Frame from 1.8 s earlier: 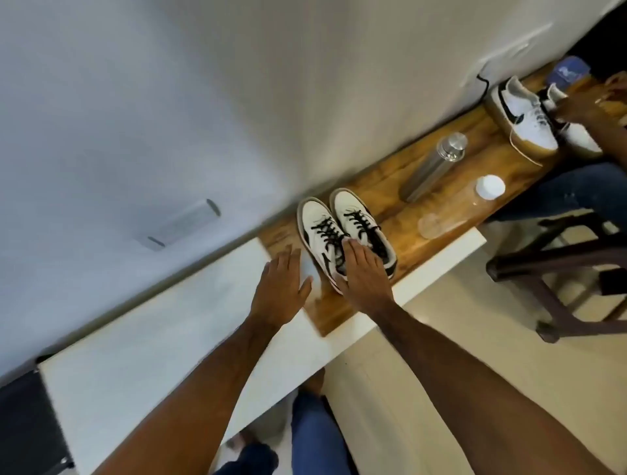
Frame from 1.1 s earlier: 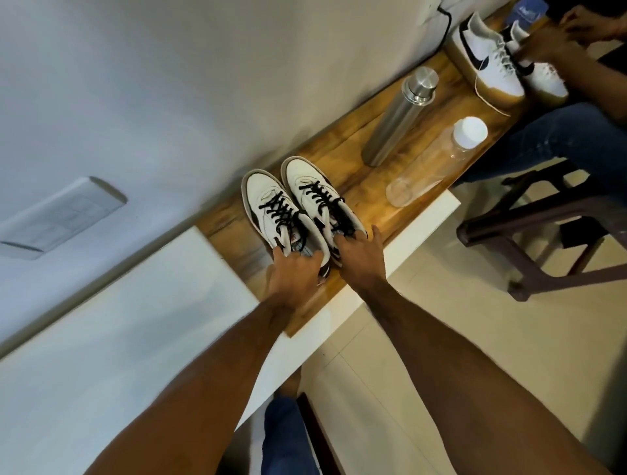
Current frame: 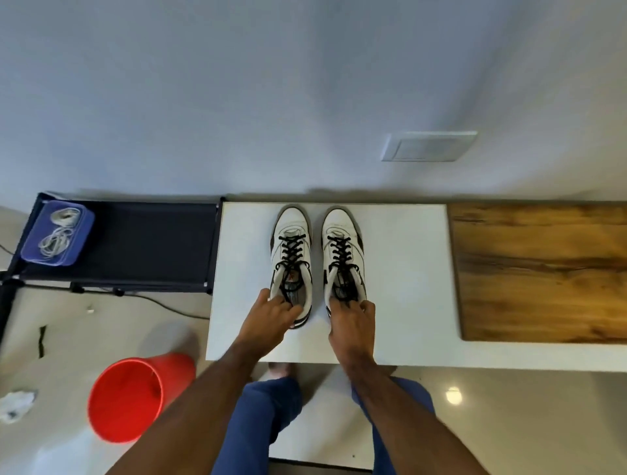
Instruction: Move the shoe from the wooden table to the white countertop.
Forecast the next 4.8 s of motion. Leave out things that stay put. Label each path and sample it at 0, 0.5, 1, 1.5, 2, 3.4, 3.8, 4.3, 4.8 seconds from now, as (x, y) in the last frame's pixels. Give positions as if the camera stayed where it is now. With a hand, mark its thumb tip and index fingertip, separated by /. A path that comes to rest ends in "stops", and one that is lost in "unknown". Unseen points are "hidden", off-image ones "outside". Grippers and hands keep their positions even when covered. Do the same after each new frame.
white sneaker with black trim: (291, 265) (284, 285) (283, 326) (287, 287) (281, 290) (245, 285) (268, 270) (347, 281) (332, 287)
white sneaker with black trim: (343, 264) (337, 293) (337, 360) (338, 301) (346, 299) (311, 315) (279, 366) (279, 366) (287, 308)
black shoelace: (341, 255) (336, 268) (335, 304) (335, 258) (338, 256) (317, 287) (304, 281) (287, 274) (286, 273)
left hand: (269, 330)/(286, 319) (289, 325)/(289, 300) (274, 330)/(278, 310) (287, 271)/(306, 270) (273, 270)/(283, 268) (233, 252)/(228, 265) (246, 231)/(244, 246) (340, 278)/(337, 257) (311, 295)/(263, 261)
right hand: (340, 333)/(333, 316) (326, 317)/(331, 305) (329, 334)/(335, 310) (315, 275)/(350, 250) (341, 277)/(354, 251) (311, 284)/(335, 248) (301, 244)/(305, 236) (340, 267)/(359, 246) (322, 282)/(338, 262)

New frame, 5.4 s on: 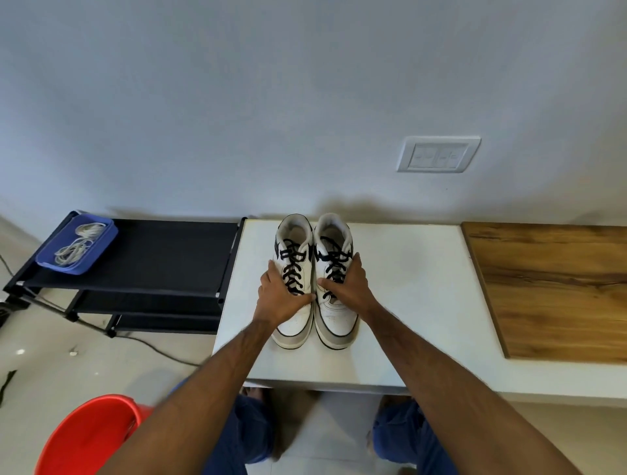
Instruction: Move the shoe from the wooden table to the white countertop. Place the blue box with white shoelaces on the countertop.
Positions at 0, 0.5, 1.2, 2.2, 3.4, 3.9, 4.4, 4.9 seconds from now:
blue box with white shoelaces: (76, 243) (76, 243) (76, 243) (178, 180) (435, 262) stops
left hand: (315, 295)/(269, 262) (241, 261)/(229, 242) (78, 272)/(67, 258) (145, 222)/(145, 212) (408, 269)/(407, 252) (287, 275)/(291, 259) (286, 260)/(287, 244) (287, 256)/(287, 254)
right hand: (315, 281)/(349, 261) (287, 273)/(290, 241) (155, 279)/(147, 262) (215, 175)/(234, 176) (463, 278)/(480, 277) (342, 279)/(335, 266) (298, 260)/(299, 249) (298, 248)/(300, 247)

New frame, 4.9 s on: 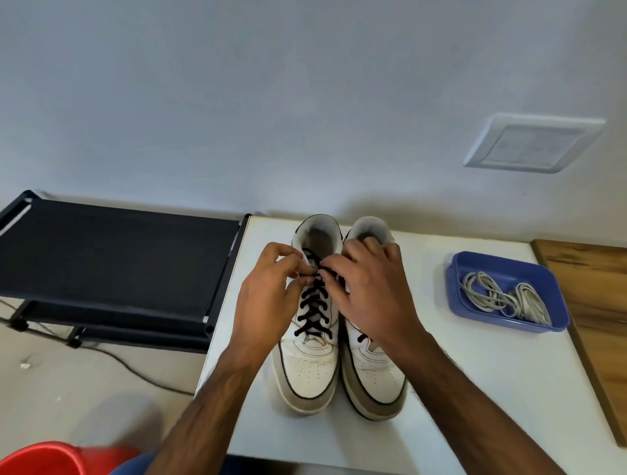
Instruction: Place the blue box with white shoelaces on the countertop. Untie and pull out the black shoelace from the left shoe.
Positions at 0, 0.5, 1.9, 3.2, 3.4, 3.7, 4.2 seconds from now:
left hand: (309, 276)/(310, 273) (303, 271)/(305, 255) (312, 283)/(302, 267) (324, 270)/(320, 265) (302, 254)/(301, 255) (312, 255)/(316, 248) (284, 248)/(296, 249)
right hand: (328, 267)/(330, 263) (335, 254)/(329, 259) (346, 255)/(339, 238) (351, 273)/(327, 260) (350, 276)/(328, 260) (348, 278)/(328, 259) (354, 279)/(327, 260)

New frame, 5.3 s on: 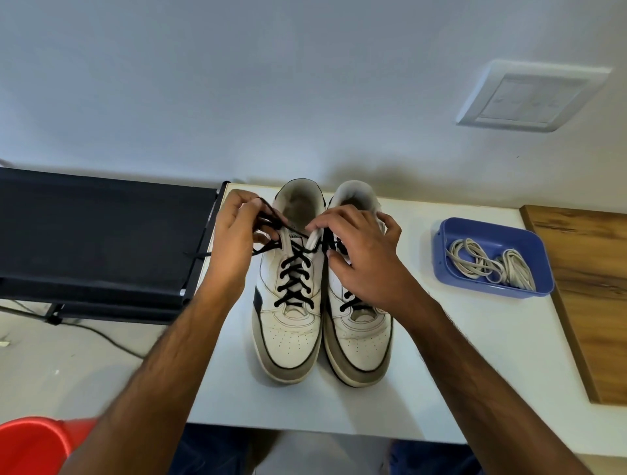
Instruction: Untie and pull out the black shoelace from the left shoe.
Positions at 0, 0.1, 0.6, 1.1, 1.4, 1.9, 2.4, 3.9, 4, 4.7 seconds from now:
black shoelace: (294, 265) (294, 266) (294, 267) (292, 267) (293, 271) (292, 276) (287, 273) (290, 275) (291, 275) (292, 280)
left hand: (258, 203)/(263, 208) (283, 208)/(280, 205) (285, 212)/(284, 213) (191, 194)/(188, 192) (253, 209)/(251, 198) (280, 221)/(288, 226) (269, 224)/(286, 221) (269, 221)/(288, 226) (277, 222)/(291, 230) (296, 241)/(298, 245)
right hand: (334, 251)/(309, 227) (334, 252)/(311, 228) (330, 251)/(311, 228) (330, 250)/(312, 229) (316, 237)/(309, 233) (289, 236)/(289, 242) (295, 231)/(298, 216) (375, 227)/(369, 237) (369, 250)/(359, 257) (318, 238)/(308, 235)

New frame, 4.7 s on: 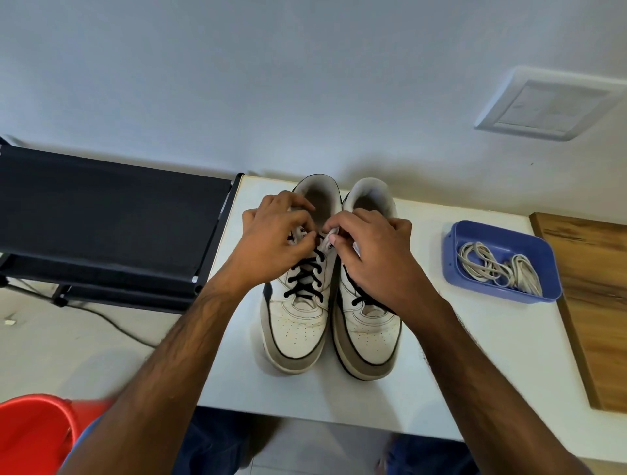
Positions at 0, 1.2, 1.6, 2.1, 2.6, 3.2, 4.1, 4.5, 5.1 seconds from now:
left hand: (312, 234)/(313, 238) (289, 220)/(301, 217) (290, 219)/(300, 209) (293, 218)/(301, 208) (292, 217)/(298, 206) (293, 218)/(301, 211) (314, 246)/(317, 249) (276, 207)/(279, 217) (314, 227)/(321, 227)
right hand: (335, 232)/(325, 229) (309, 237)/(314, 226) (322, 238)/(327, 236) (300, 227)/(301, 223) (362, 226)/(367, 221) (338, 223)/(343, 221) (346, 236)/(328, 226) (352, 235)/(333, 230) (353, 239)/(333, 230)

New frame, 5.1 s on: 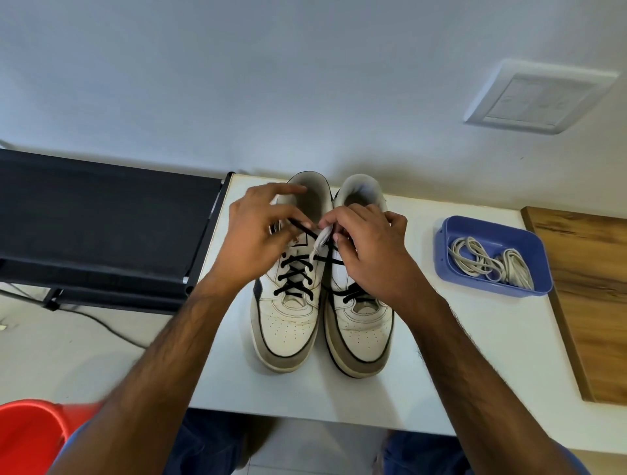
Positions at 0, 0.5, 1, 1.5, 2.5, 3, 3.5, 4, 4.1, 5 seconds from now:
left hand: (303, 224)/(310, 225) (318, 237)/(314, 235) (224, 177)/(238, 177) (307, 240)/(309, 235) (303, 234)/(307, 223) (305, 251)/(303, 250) (295, 242)/(299, 230) (287, 240)/(281, 235) (257, 225)/(250, 221) (231, 204)/(230, 206)
right hand: (342, 236)/(322, 227) (341, 235)/(321, 223) (342, 233)/(320, 221) (341, 233)/(321, 221) (318, 238)/(308, 235) (327, 243)/(313, 239) (331, 239)/(315, 234) stops

